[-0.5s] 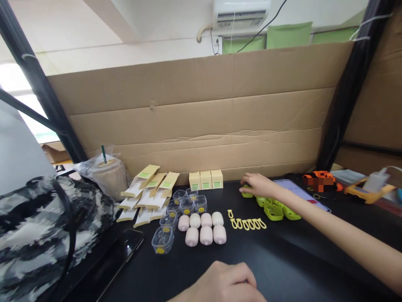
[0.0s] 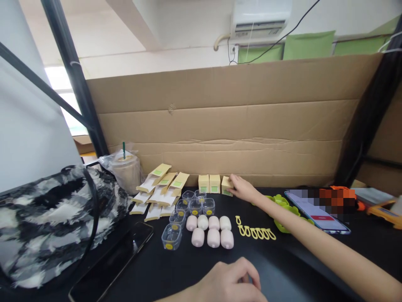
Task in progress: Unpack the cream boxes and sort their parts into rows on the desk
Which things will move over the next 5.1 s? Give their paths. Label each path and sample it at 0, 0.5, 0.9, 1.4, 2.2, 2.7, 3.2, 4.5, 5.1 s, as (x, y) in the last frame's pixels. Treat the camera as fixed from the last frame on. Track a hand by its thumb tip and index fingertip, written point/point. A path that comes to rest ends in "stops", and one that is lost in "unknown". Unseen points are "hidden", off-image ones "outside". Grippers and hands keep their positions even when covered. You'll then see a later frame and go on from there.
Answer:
cream box with green label: (227, 186) (248, 218) (242, 230) (240, 222) (232, 216) (233, 216) (227, 210) (236, 217) (239, 225)
green plastic lid: hidden hidden hidden hidden hidden (246, 229) (267, 214) (260, 251) (260, 251)
clear plastic cup: hidden hidden hidden hidden hidden hidden (253, 209) (260, 262) (260, 262)
yellow ring pin: hidden hidden hidden hidden hidden (254, 235) (281, 216) hidden hidden
left hand: outside (242, 229)/(233, 195) (239, 247)/(244, 221) (232, 238)/(238, 221) (228, 236)/(233, 244) (232, 235)/(235, 240) (220, 221)/(226, 212) (237, 222)/(225, 211) (235, 220)/(225, 211)
right hand: (226, 187)/(224, 180) (247, 216)/(246, 193) (255, 242)/(242, 218) (259, 236)/(255, 227) (250, 232)/(245, 229) (258, 235)/(253, 239) (273, 216)/(274, 215) (273, 251)/(249, 242) (266, 250)/(251, 257)

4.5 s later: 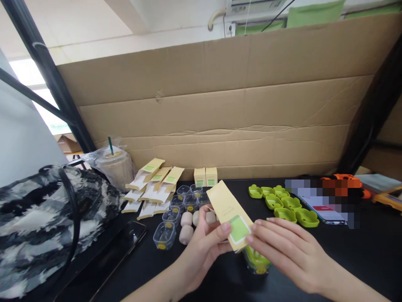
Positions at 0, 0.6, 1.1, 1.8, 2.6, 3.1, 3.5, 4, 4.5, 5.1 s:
cream box with green label: (231, 218) (234, 228) (233, 232) (237, 235) hidden hidden (113, 233) stops
green plastic lid: (258, 256) (258, 256) (258, 256) (258, 256) (258, 256) (258, 256) (258, 251) (252, 255) (245, 252) (267, 222)
clear plastic cup: (258, 266) (258, 266) (258, 266) (258, 266) (258, 266) (258, 266) (256, 264) (251, 268) (237, 258) (245, 255)
yellow ring pin: hidden hidden hidden hidden hidden hidden hidden (251, 249) (249, 244) (276, 213)
right hand: (273, 256)/(246, 244) (265, 254)/(249, 262) (262, 267)/(248, 268) (274, 275)/(243, 256) (268, 241)/(254, 236) (267, 264)/(255, 245) (265, 269)/(253, 246) (252, 252)/(257, 256) (249, 244)/(248, 250) (279, 214)/(275, 220)

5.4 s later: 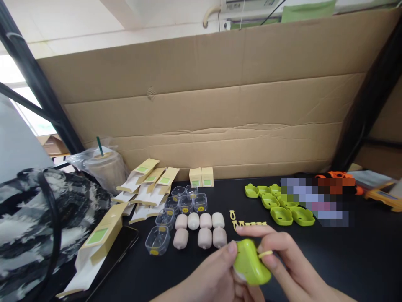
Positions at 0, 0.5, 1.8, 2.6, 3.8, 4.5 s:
green plastic lid: (252, 262) (245, 248) (242, 242) (256, 233) (255, 238) (256, 241)
white roller: (239, 272) (236, 254) (232, 249) (193, 239) stops
yellow ring pin: (266, 253) (248, 236) hidden (270, 226) hidden hidden
left hand: (232, 236)/(253, 262) (247, 265)/(232, 243) (243, 258)/(234, 232) (187, 250)/(198, 233) (197, 253)/(198, 232) (208, 257)/(202, 232)
right hand: (268, 254)/(260, 254) (252, 265)/(246, 243) (248, 261)/(232, 231) (253, 246)/(252, 216) (251, 251)/(250, 217) (253, 255)/(251, 221)

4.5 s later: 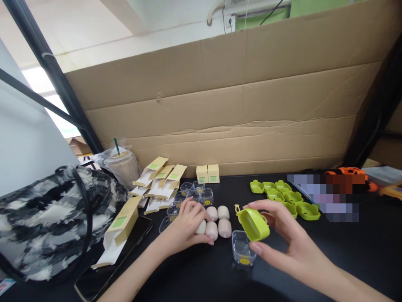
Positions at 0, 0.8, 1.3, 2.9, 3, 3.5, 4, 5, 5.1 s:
green plastic lid: (253, 224) (254, 226) (253, 227) (261, 222) (262, 222) (263, 219) (253, 224) (247, 236) (248, 237)
clear plastic cup: (243, 249) (243, 249) (243, 249) (246, 253) (234, 259) (159, 257) (161, 252) stops
yellow ring pin: hidden hidden hidden hidden hidden hidden (265, 220) (256, 234) (257, 235)
left hand: (214, 244)/(209, 222) (196, 238)/(205, 227) (212, 245)/(212, 223) (246, 270)/(250, 267) (230, 273)/(236, 277) (145, 282)/(157, 268) (206, 264)/(213, 258) (257, 236)/(252, 235) (259, 238)/(254, 237)
right hand: (253, 240)/(252, 211) (253, 243)/(251, 211) (252, 242)/(250, 212) (258, 237)/(257, 207) (260, 236)/(259, 206) (260, 232)/(260, 204) (252, 238)/(256, 206) (258, 235)/(265, 247) (259, 236)/(266, 248)

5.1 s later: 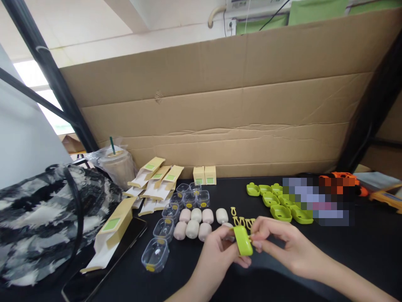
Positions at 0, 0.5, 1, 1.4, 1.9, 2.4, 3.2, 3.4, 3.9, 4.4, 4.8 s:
green plastic lid: (243, 241) (241, 241) (255, 249) (283, 199) (281, 193) (278, 195) (255, 185) (245, 185) (249, 187) (252, 189) (252, 189)
yellow ring pin: (252, 239) (251, 239) (249, 212) (247, 194) (234, 211) stops
left hand: (253, 242)/(248, 241) (248, 236)/(248, 236) (257, 243)/(253, 243) (248, 194)/(244, 190) (246, 208)/(245, 203) unknown
right hand: (254, 240)/(260, 252) (254, 242)/(251, 245) (253, 257)/(238, 234) (279, 202)/(281, 193) (280, 193)/(287, 194) (277, 196)/(282, 196) (245, 188)/(244, 184) (235, 186)/(232, 179) (238, 193)/(235, 185) (225, 213)/(223, 208) (226, 221)/(214, 209)

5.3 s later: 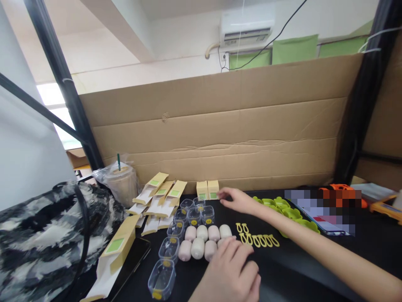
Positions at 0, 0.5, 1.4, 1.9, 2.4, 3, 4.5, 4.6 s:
cream box with green label: (214, 190) (213, 191) (253, 255) (244, 244) (233, 236) (238, 239) (237, 231) (245, 240)
green-lidded roller case: hidden hidden hidden hidden hidden (245, 244) (257, 253) (260, 263)
left hand: (258, 272)/(257, 270) (271, 282)/(271, 281) (245, 262)/(247, 236) (230, 253)/(236, 225) (226, 245)/(234, 223) (235, 252)/(240, 255) (238, 254)/(247, 253) (246, 264)/(257, 266)
right hand: (218, 202)/(215, 196) (212, 194)/(210, 187) (267, 265)/(254, 240) (277, 265)/(272, 260) (264, 271)/(253, 262) (265, 271)/(250, 253) (273, 266)/(265, 272) (274, 264)/(256, 258)

